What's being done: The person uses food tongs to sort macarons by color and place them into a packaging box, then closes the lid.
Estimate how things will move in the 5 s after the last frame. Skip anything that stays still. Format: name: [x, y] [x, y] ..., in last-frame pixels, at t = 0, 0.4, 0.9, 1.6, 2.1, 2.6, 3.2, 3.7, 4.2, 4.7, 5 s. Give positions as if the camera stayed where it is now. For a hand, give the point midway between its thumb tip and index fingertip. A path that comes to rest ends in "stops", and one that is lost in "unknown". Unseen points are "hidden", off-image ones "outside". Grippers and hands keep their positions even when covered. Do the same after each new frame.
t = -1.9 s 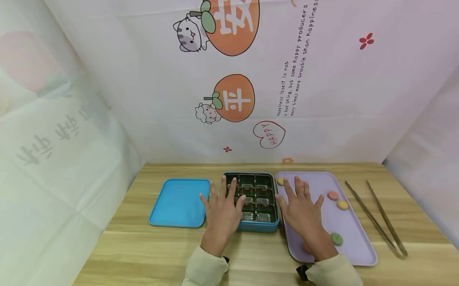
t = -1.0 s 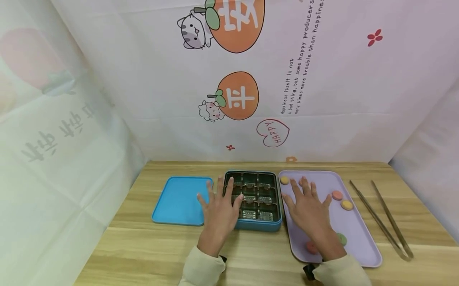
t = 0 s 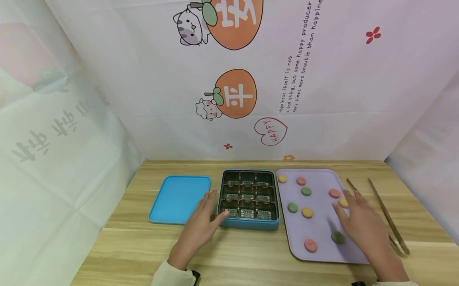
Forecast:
metal food tongs: [382, 211] [382, 211] [382, 211] [375, 210] [377, 211] [379, 209] [373, 204] [368, 206] [365, 208] stops
right hand: [344, 197] [366, 202] [383, 207] [384, 209] [384, 218] [389, 215] [380, 207] [377, 212] [376, 213] stops

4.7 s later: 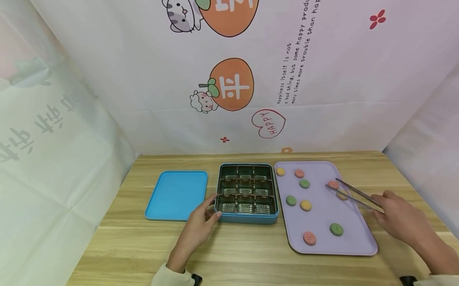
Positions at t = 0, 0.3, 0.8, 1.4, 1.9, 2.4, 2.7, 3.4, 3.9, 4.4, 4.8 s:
metal food tongs: [367, 203] [367, 203] [366, 203] [364, 202] [356, 199] [338, 198] [320, 201] [274, 211] [263, 209] stops
pink macaron: [333, 185] [332, 185] [333, 185] [329, 181] [318, 178] [297, 177] [279, 182] [236, 199] [228, 200] [227, 201] [227, 206]
right hand: [378, 206] [377, 209] [377, 209] [374, 207] [364, 204] [344, 204] [326, 206] [282, 213] [271, 212] stops

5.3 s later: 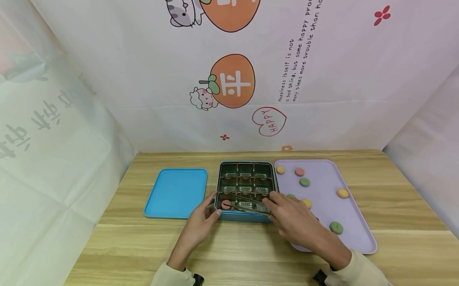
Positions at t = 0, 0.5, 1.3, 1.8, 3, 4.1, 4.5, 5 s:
metal food tongs: [262, 207] [271, 202] [293, 192] [304, 191] [323, 183] stops
right hand: [270, 210] [281, 203] [303, 197] [314, 195] [333, 190] stops

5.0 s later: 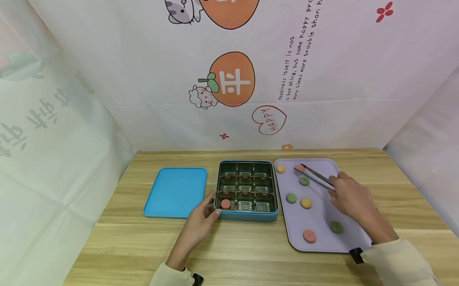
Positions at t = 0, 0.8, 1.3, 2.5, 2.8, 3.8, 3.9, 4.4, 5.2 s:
metal food tongs: [324, 181] [317, 179] [303, 182] [258, 192] [256, 191] [259, 190] [265, 188] [299, 192] [336, 217]
pink macaron: [300, 168] [288, 161] [273, 166] [231, 181] [229, 182] [227, 189] stops
right hand: [335, 190] [327, 184] [314, 187] [269, 194] [266, 193] [272, 194] [277, 194] [310, 199] [344, 223]

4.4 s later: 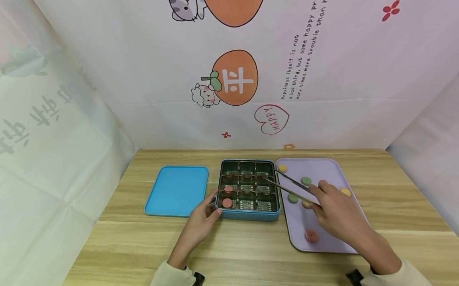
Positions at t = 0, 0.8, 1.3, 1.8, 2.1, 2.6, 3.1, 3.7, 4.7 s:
metal food tongs: [302, 192] [338, 217] [353, 240] [354, 255] [353, 257] [352, 261] [353, 259] [353, 257] [339, 232]
pink macaron: [311, 236] [311, 236] [311, 236] [311, 236] [311, 236] [311, 236] [313, 230] [313, 227] [298, 203]
right hand: [313, 199] [347, 224] [364, 249] [366, 265] [363, 265] [360, 269] [363, 264] [360, 260] [349, 241]

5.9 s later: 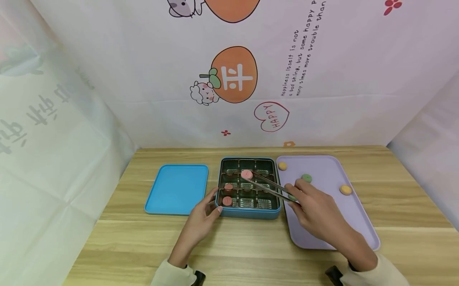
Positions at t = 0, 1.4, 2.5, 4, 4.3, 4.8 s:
metal food tongs: [282, 191] [256, 174] [258, 174] [306, 176] [320, 182] [333, 191]
pink macaron: [247, 174] [232, 165] [230, 171] stops
right hand: [290, 196] [266, 178] [268, 178] [318, 182] [331, 190] [343, 198]

